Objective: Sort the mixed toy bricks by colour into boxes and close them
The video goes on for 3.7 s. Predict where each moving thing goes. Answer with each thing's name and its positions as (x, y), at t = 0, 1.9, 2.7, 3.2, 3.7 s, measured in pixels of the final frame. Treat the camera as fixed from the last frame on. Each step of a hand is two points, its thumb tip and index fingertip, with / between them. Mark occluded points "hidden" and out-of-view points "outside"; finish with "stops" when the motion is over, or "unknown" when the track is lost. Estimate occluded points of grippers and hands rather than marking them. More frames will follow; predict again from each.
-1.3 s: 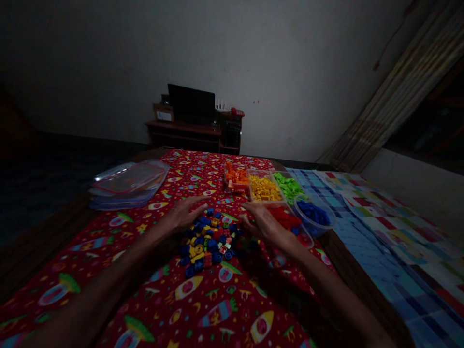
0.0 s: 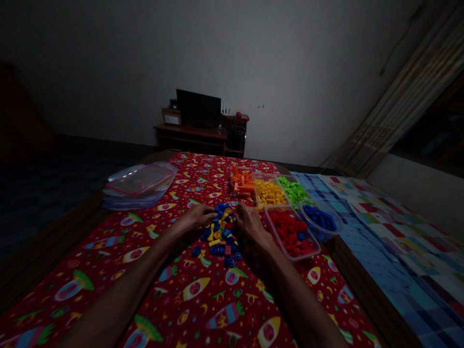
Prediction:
right hand: (239, 216)/(235, 214) (244, 221)/(247, 226) (237, 230)/(240, 235) (240, 219)/(242, 226) (235, 231)/(228, 228)

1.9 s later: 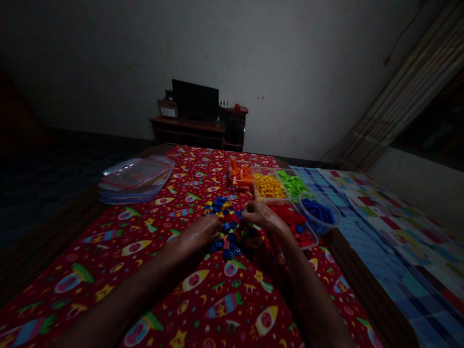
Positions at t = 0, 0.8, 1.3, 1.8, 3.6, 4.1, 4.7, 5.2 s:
small bunch of green bricks: hidden hidden hidden hidden (224, 218) (260, 194) (284, 173) hidden
left hand: (217, 233)/(219, 237) (223, 214)/(221, 221) (224, 230)/(227, 231) unknown
right hand: (242, 214)/(245, 220) (235, 224)/(238, 229) (238, 213)/(240, 219) (233, 225)/(226, 222) unknown

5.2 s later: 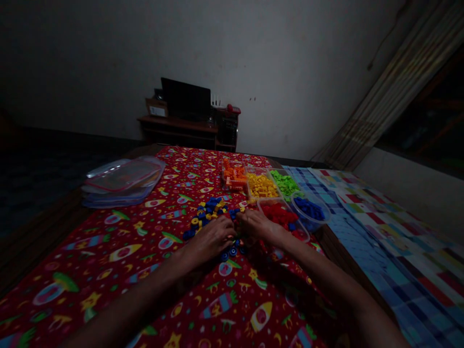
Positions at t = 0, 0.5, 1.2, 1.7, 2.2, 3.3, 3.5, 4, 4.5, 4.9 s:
small bunch of green bricks: hidden hidden hidden hidden (236, 232) hidden hidden (284, 176) hidden hidden
left hand: (233, 239)/(236, 240) (232, 234)/(237, 232) (233, 241)/(238, 236) (227, 238)/(233, 233) (236, 231)/(238, 225) (198, 203)/(200, 201) (201, 209)/(205, 202) (203, 209)/(207, 205) (202, 210)/(207, 205) (204, 207)/(210, 208)
right hand: (245, 226)/(237, 219) (244, 238)/(246, 239) (246, 245)/(243, 235) (241, 243)/(246, 244) (234, 223)/(230, 225) (233, 225)/(234, 222) (236, 217)/(239, 221) (281, 177)/(279, 181) (275, 170)/(271, 172) (238, 209)/(232, 212)

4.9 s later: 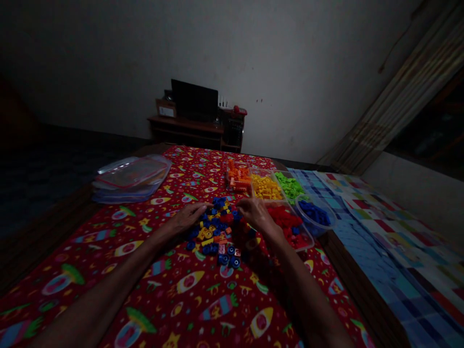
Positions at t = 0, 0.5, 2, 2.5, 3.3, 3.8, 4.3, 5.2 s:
small bunch of blue bricks: hidden hidden hidden (219, 202) hidden hidden (313, 185) hidden
left hand: (208, 207)/(213, 208) (207, 224)/(210, 217) (203, 211)/(206, 212) (214, 207)/(219, 201) (218, 194)/(220, 191) (227, 201)/(230, 180) (215, 202)/(216, 194) (219, 202)/(220, 198)
right hand: (241, 210)/(235, 213) (223, 206)/(223, 205) (219, 205)/(217, 203) (230, 200)/(222, 192) (229, 198)/(228, 201) (222, 192)/(224, 198) (307, 183)/(304, 183) (231, 205)/(227, 200)

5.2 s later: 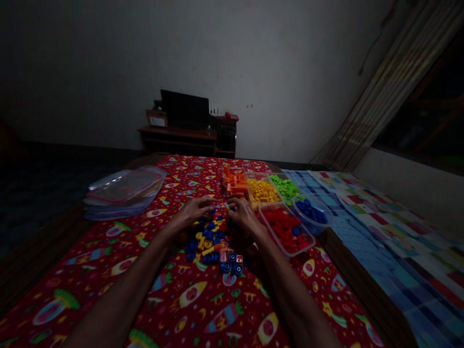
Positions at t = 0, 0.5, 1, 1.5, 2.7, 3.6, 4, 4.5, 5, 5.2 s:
pile of mixed toy bricks: (215, 244) (215, 244) (215, 244) (215, 244) (215, 244) (222, 246) (226, 240) (234, 234) stops
small bunch of blue bricks: hidden (215, 208) (210, 208) (260, 191) (302, 190) hidden hidden hidden hidden hidden
left hand: (217, 209)/(218, 204) (226, 209)/(223, 214) (212, 195)/(219, 207) (216, 200)/(215, 203) (214, 222)/(217, 217) (210, 274)/(210, 229) (217, 247)/(218, 227) (204, 243)/(210, 236) (203, 254)/(207, 247) (196, 244)/(199, 240)
right hand: (230, 211)/(225, 206) (224, 214)/(221, 197) (222, 211)/(219, 201) (255, 194)/(251, 194) (297, 192)/(297, 187) (231, 268)/(232, 235) (239, 226)/(234, 219) (242, 229)/(240, 231) (230, 244)/(228, 237) (215, 256)/(213, 254)

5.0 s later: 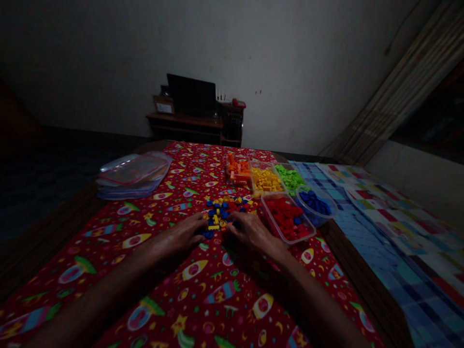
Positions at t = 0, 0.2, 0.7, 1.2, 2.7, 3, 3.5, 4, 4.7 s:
handful of blue bricks: hidden (194, 220) (200, 220) (207, 219) (316, 194) hidden hidden hidden hidden
left hand: (204, 236)/(209, 230) (198, 226)/(201, 223) (204, 224)/(206, 222) (215, 223)/(217, 206) (215, 220)/(222, 218) (218, 225)/(222, 224) (219, 229)/(225, 225) (222, 230)/(227, 225) (221, 228)/(223, 233)
right hand: (230, 228)/(228, 222) (215, 238)/(214, 236) (213, 226)/(207, 222) (210, 211)/(210, 218) (312, 187)/(314, 185) (277, 184)/(273, 187) (234, 225)/(231, 225) (243, 218)/(240, 217) (245, 224)/(241, 225)

